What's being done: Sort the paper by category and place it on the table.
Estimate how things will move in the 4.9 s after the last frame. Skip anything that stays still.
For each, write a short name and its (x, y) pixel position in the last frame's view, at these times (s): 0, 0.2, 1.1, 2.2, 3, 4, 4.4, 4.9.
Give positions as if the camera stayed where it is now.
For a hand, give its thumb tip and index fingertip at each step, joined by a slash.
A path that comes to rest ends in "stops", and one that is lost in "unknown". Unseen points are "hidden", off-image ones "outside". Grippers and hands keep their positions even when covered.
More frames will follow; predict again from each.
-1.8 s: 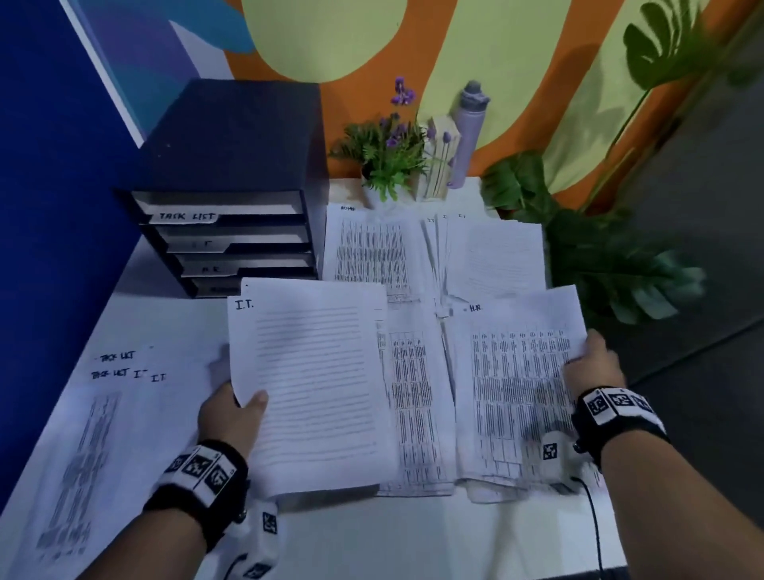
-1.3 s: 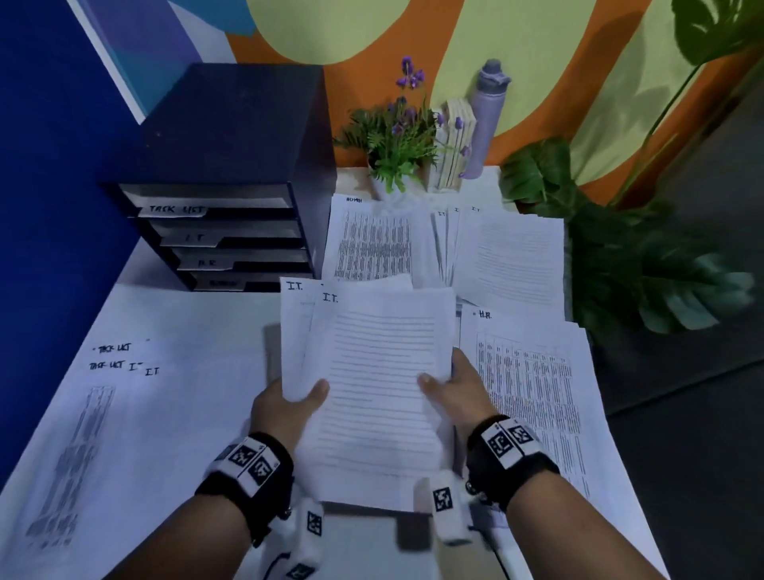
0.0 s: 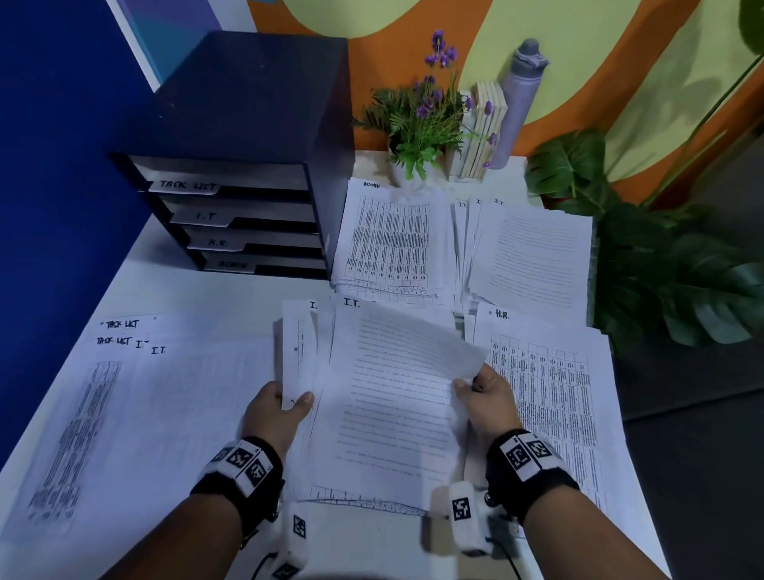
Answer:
I.T. sheets with lines of text: (380, 404) (372, 400) (374, 318) (533, 267) stops
faintly printed I.T. sheets: (197, 425) (197, 425) (197, 425) (197, 425) (167, 466) (179, 391) (270, 366) (409, 339)
Task List sheets with printed tables: (78, 431) (78, 431) (78, 431) (78, 431) (97, 413) (83, 413) (169, 311) (292, 346)
left hand: (310, 392)/(298, 395) (313, 396)/(302, 392) (328, 335)/(304, 289) (256, 366)/(244, 339) (123, 461)/(81, 432) (133, 411)/(159, 391) (206, 355)/(199, 355) (290, 324)/(287, 272)
right hand: (455, 386)/(448, 367) (450, 396)/(453, 388) (434, 351)/(456, 324) (448, 320)/(441, 304) (247, 397)/(249, 411) (270, 388)/(269, 343) (355, 346)/(357, 354) (481, 334)/(473, 312)

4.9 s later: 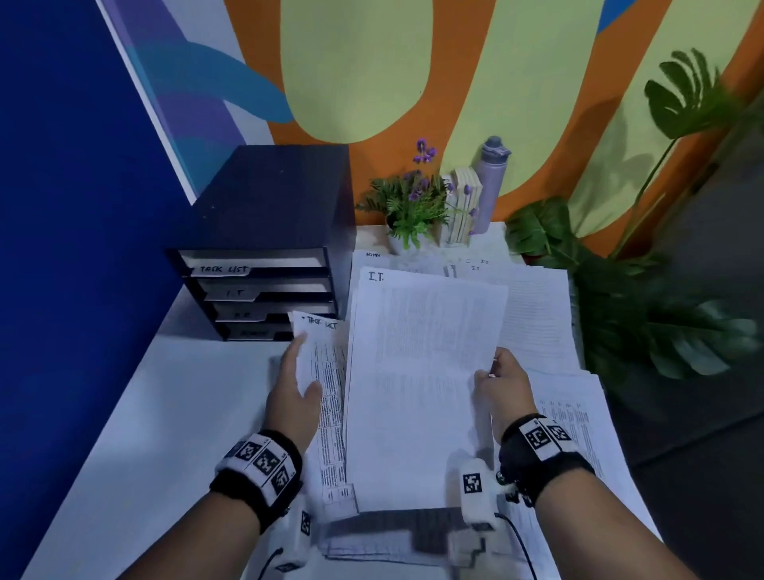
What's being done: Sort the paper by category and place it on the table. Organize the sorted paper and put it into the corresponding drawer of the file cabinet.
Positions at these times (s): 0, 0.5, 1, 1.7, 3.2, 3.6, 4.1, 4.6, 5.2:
Task List paper stack: (388, 536) (388, 536) (388, 536) (392, 450) (316, 375) (318, 376) (316, 373) (313, 383) (311, 388)
faintly printed I.T. sheets: (420, 389) (424, 351) (517, 314) (517, 316) hidden hidden hidden hidden hidden
Task List sheets with printed tables: (322, 401) (385, 292) (441, 330) (414, 415) hidden hidden hidden hidden hidden
left hand: (317, 382)/(314, 337) (379, 336)/(375, 336) (371, 350)/(347, 294) (358, 398)/(349, 408) (222, 339)/(215, 332) (216, 321)/(221, 325) (244, 336)/(216, 312) (234, 341)/(224, 337) (214, 342)/(213, 333)
right hand: (483, 380)/(474, 360) (475, 380)/(483, 342) (581, 348)/(567, 325) (459, 410)/(456, 375) (371, 358)/(383, 300) (376, 352)/(358, 301) (369, 348)/(357, 308) (364, 365)/(361, 308) (366, 329)/(361, 335)

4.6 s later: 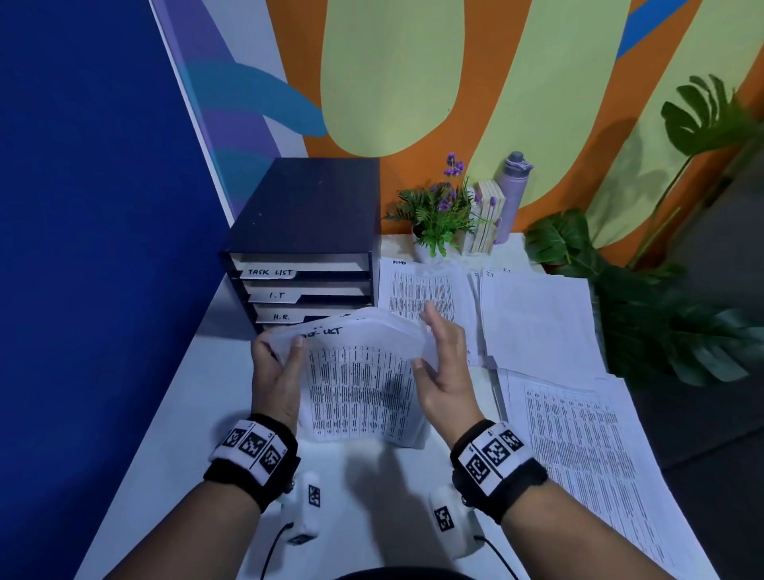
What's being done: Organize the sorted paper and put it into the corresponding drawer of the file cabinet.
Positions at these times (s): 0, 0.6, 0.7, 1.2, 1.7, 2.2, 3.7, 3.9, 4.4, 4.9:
Task List paper stack: (358, 379) (360, 385) (362, 386) (367, 383) (374, 392) (365, 392) (348, 370) (340, 371) (341, 369) (341, 363)
left hand: (301, 335)/(287, 331) (282, 336)/(283, 327) (278, 335)/(283, 327) (322, 335)/(288, 312) (322, 383)/(319, 368) (337, 372)/(314, 349) (314, 361)/(307, 348) (307, 342)/(282, 336) (275, 327)/(275, 327) (279, 337)/(290, 338)
right hand: (419, 360)/(423, 305) (424, 324)/(420, 330) (436, 325)/(427, 326) (423, 349)/(410, 332) (429, 361)/(449, 313) (416, 384)/(434, 327) (415, 365)/(421, 321) (403, 375)/(405, 335) (407, 341)/(384, 317) (400, 332)/(388, 298)

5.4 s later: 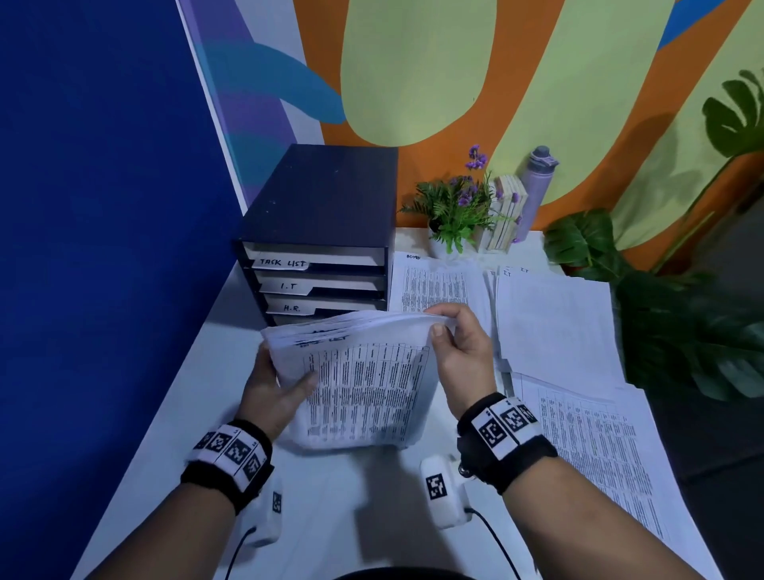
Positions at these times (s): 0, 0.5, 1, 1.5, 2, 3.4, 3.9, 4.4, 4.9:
H.R. paper stack: (593, 454) (593, 454) (593, 454) (593, 454) (593, 454) (593, 454) (593, 454) (593, 454) (576, 468)
Task List paper stack: (358, 380) (366, 404) (367, 393) (342, 411) (345, 410) (309, 342) (319, 272) (320, 255) (320, 255)
left hand: (320, 373)/(296, 341) (316, 401)/(312, 380) (330, 397)/(311, 372) (336, 405)/(325, 374) (319, 391)/(315, 381) (267, 393)/(263, 368) (271, 279)/(274, 269) (294, 273)/(283, 256) (386, 438)/(388, 425)
right hand: (433, 325)/(427, 315) (429, 380)/(433, 354) (419, 391)/(432, 352) (344, 386)/(314, 342) (366, 371)/(333, 326) (371, 317)/(369, 304) (368, 285)/(375, 261) (405, 326)/(394, 312) (617, 468)/(660, 456)

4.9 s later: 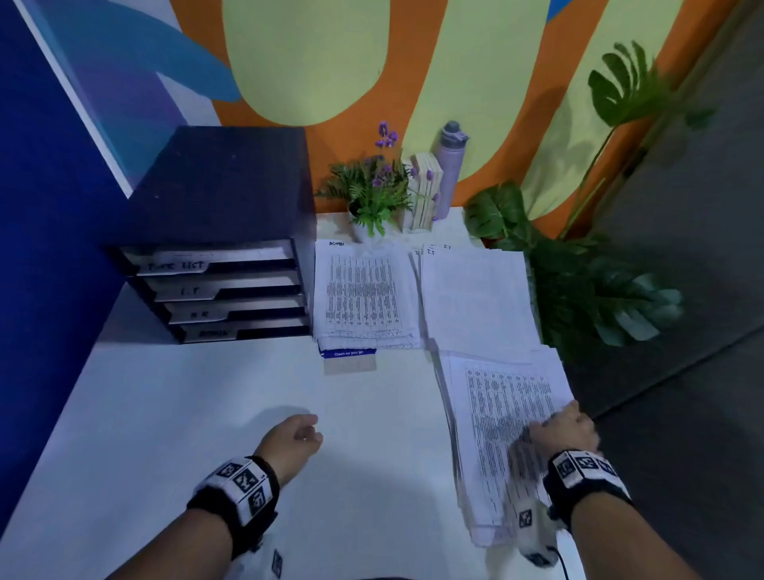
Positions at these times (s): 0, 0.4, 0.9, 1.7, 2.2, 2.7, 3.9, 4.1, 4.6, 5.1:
H.R. paper stack: (504, 431) (456, 459) (351, 470) (284, 388) (281, 387) (292, 384) (233, 368) (238, 336) (244, 311) (220, 312)
left hand: (317, 439)/(318, 425) (355, 436)/(349, 428) (299, 439)/(303, 445) (230, 373)/(195, 345) (189, 364)/(199, 354) (238, 402)/(212, 387) (164, 397)/(164, 377) (178, 340)/(175, 329) (202, 315)/(187, 313) (292, 354)/(295, 345)
right hand: (537, 425)/(572, 408) (491, 459)/(524, 428) (403, 444)/(404, 431) (349, 357)/(357, 297) (346, 353)/(329, 313) (345, 357)/(344, 333) (282, 319)/(278, 322) (275, 330)/(290, 326) (280, 323)/(276, 306) (419, 327)/(408, 315)

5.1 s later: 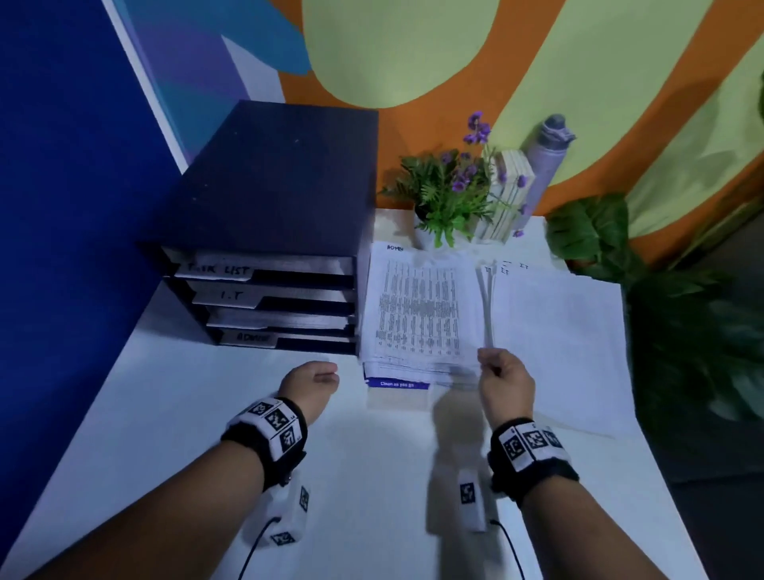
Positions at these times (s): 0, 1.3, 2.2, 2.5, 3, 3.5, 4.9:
I.T. paper stack: (561, 347) (548, 344) (502, 379) (397, 390) (334, 381) (292, 436) (286, 445)
Admin paper stack: (421, 313) (445, 332) (316, 533) outside stops
left hand: (334, 380)/(338, 370) (399, 376)/(391, 376) (235, 579)/(219, 535) (249, 434)/(287, 418) (259, 409)/(248, 380) (219, 426)/(199, 400) (218, 429)/(193, 405)
right hand: (488, 372)/(476, 355) (595, 389)/(596, 374) (548, 448)/(559, 414) (466, 453)/(475, 412) (414, 403)/(434, 359) (380, 424)/(393, 375) (366, 436)/(400, 360)

